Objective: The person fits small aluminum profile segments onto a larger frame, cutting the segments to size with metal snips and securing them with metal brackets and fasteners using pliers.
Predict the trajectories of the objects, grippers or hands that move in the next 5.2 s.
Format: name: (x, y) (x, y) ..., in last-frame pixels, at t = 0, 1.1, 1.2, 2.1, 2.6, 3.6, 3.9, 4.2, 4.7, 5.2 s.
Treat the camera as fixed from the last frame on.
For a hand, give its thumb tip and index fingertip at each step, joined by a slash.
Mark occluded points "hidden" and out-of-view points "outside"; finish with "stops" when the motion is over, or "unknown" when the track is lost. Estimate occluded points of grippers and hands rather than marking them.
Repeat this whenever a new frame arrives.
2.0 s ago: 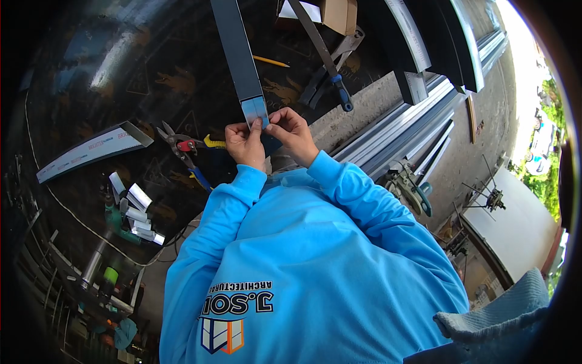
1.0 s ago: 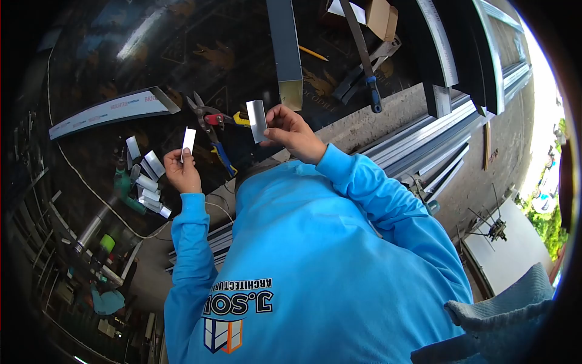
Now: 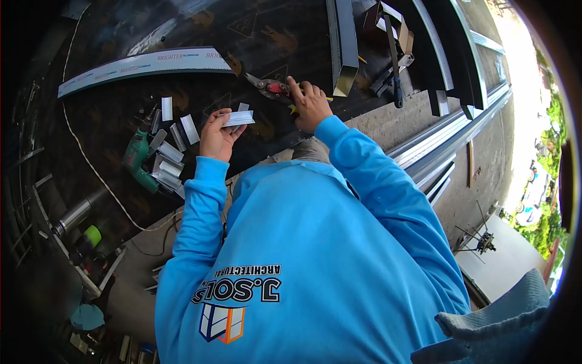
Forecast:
metal snips with red, yellow and blue handles: (276, 90) (290, 111) (289, 106) (286, 105) (285, 103) (280, 101) (285, 103) (283, 100) (290, 81) (273, 85)
small aluminum angle piece: (237, 118) (236, 80) (235, 78) (237, 71) (241, 69) (242, 76) (249, 78) (249, 79) (260, 96) (274, 114)
left hand: (229, 116)/(228, 110) (244, 78)/(243, 75) (243, 77)/(242, 74) (244, 71)/(246, 71) (248, 70)/(249, 70) (249, 75)/(248, 71) (255, 78)/(252, 70) (259, 81)/(256, 73) (267, 97)/(256, 84) (269, 110)/(263, 111)
right hand: (298, 119)/(290, 80) (307, 140)/(295, 107) (306, 138)/(295, 104) (298, 131)/(294, 106) (296, 127)/(297, 111) (291, 123)/(296, 112) (294, 125)/(298, 112) (291, 122)/(295, 111) (291, 113)/(308, 88) (278, 115)/(276, 109)

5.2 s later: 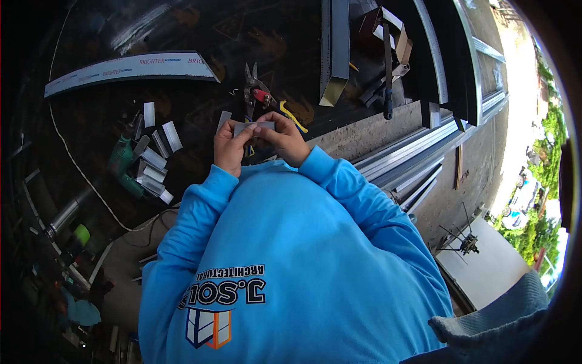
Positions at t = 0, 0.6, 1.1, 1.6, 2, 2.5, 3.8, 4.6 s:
small aluminum angle piece: (224, 120) (292, 105) (331, 88) stops
small aluminum angle piece: (255, 129) (340, 110) (341, 92) (340, 89) stops
left hand: (250, 125)/(245, 125) (289, 108)/(282, 103) (329, 95)/(325, 90) stops
right hand: (259, 131)/(257, 124) (343, 107)/(350, 99) (343, 94)/(352, 85) (344, 91)/(352, 78) stops

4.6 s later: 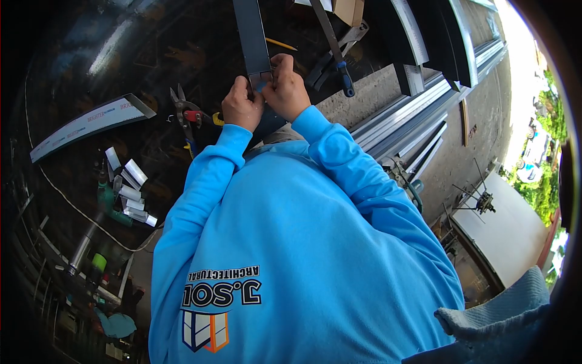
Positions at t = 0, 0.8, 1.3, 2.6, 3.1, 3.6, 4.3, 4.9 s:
metal snips with red, yellow and blue handles: (187, 116) (187, 116) (187, 116) (187, 116) (196, 145) (188, 157) (185, 152) (181, 150)
small aluminum angle piece: (255, 81) (255, 81) (254, 87) (152, 144) (152, 144) hidden hidden hidden
small aluminum angle piece: (266, 79) (266, 78) (266, 87) (157, 156) (157, 140) (153, 140) (145, 143) (136, 144)
left hand: (256, 90)/(249, 89) (256, 91)/(249, 90) (254, 94)/(247, 94) (156, 155)/(153, 148) (160, 140)/(162, 134) (155, 139)/(156, 133) (147, 142)/(148, 136) (138, 144)/(138, 137)
right hand: (270, 86)/(276, 62) (270, 85)/(276, 63) (270, 84)/(278, 64) (220, 151)/(216, 101) (228, 166)/(215, 141) (226, 175)/(208, 144) (221, 164)/(200, 139) (219, 162)/(194, 136)

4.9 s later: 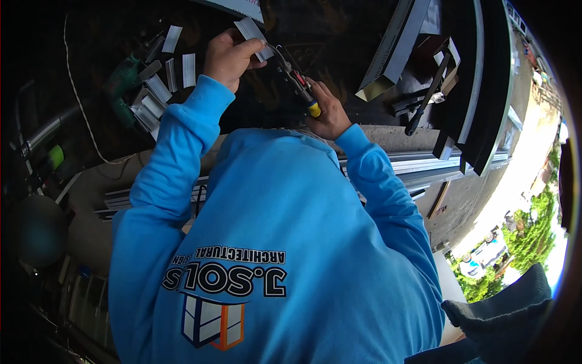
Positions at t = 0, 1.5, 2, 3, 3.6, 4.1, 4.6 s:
metal snips with red, yellow and blue handles: (298, 82) (304, 79) (308, 80) (314, 82) (312, 84) (310, 82) (302, 79)
small aluminum angle piece: (255, 39) (269, 35) (272, 35) (278, 35) (271, 37) (273, 36) (266, 38)
left hand: (261, 41)/(262, 35) (276, 38)/(276, 32) (279, 36)/(279, 32) (285, 38)/(286, 34) (279, 39)/(280, 35) (279, 40)/(280, 35) (273, 40)/(274, 35)
right hand: (309, 118)/(305, 80) (312, 116)/(311, 77) (315, 119)/(312, 78) (317, 121)/(317, 82) (319, 125)/(322, 87) (316, 120)/(318, 87) (310, 114)/(313, 93)

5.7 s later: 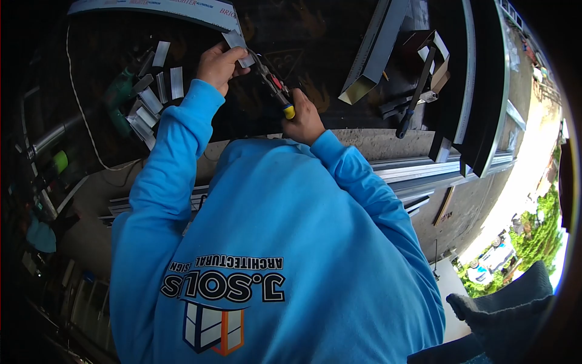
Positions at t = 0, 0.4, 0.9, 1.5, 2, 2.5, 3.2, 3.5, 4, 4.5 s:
metal snips with red, yellow and blue handles: (275, 86) (282, 85) (282, 85) (284, 82) (283, 80) (298, 79) (320, 68) (309, 60) (300, 47) (283, 14)
small aluminum angle piece: (238, 48) (250, 46) (252, 49) (257, 49) (257, 57) (219, 69) (284, 52) (285, 54) (206, 145) (181, 152)
left hand: (244, 49)/(246, 45) (255, 48)/(256, 45) (256, 49)/(258, 47) (262, 49)/(264, 51) (266, 59)/(266, 60) (224, 72)/(227, 68) (274, 58)/(275, 50) (275, 60)/(274, 58) (210, 153)/(205, 151) (189, 153)/(182, 152)
right hand: (286, 120)/(290, 99) (289, 120)/(295, 103) (289, 118)/(294, 100) (289, 113)/(296, 101) (287, 111)/(295, 100) (296, 122)/(311, 100) (311, 101)/(308, 90) (307, 100)/(304, 89) (297, 80)/(312, 56) (285, 45)/(306, 8)

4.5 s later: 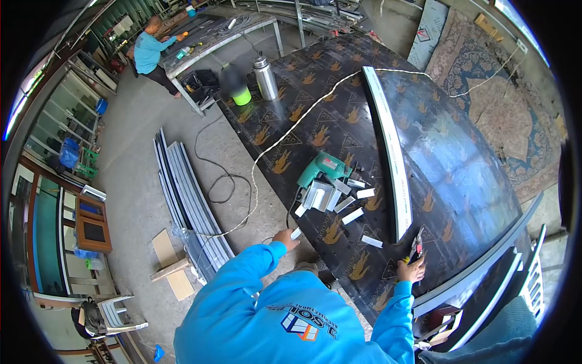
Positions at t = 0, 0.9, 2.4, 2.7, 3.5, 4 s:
small aluminum angle piece: (372, 241) (372, 241) (372, 241) (363, 250) (383, 321) (394, 321)
small aluminum angle piece: (296, 234) (314, 226) (339, 237) (351, 238) (395, 308) (404, 313)
left hand: (299, 242)/(294, 234) (318, 232)/(314, 227) (333, 241)/(334, 235) (346, 239)/(345, 235) (393, 312)/(396, 307) (399, 316)/(402, 310)
right hand: (400, 263)/(426, 256) (363, 317)/(372, 304) (363, 258)/(370, 253) (367, 255)/(372, 251) (391, 332)/(393, 329) (397, 328)/(399, 327)

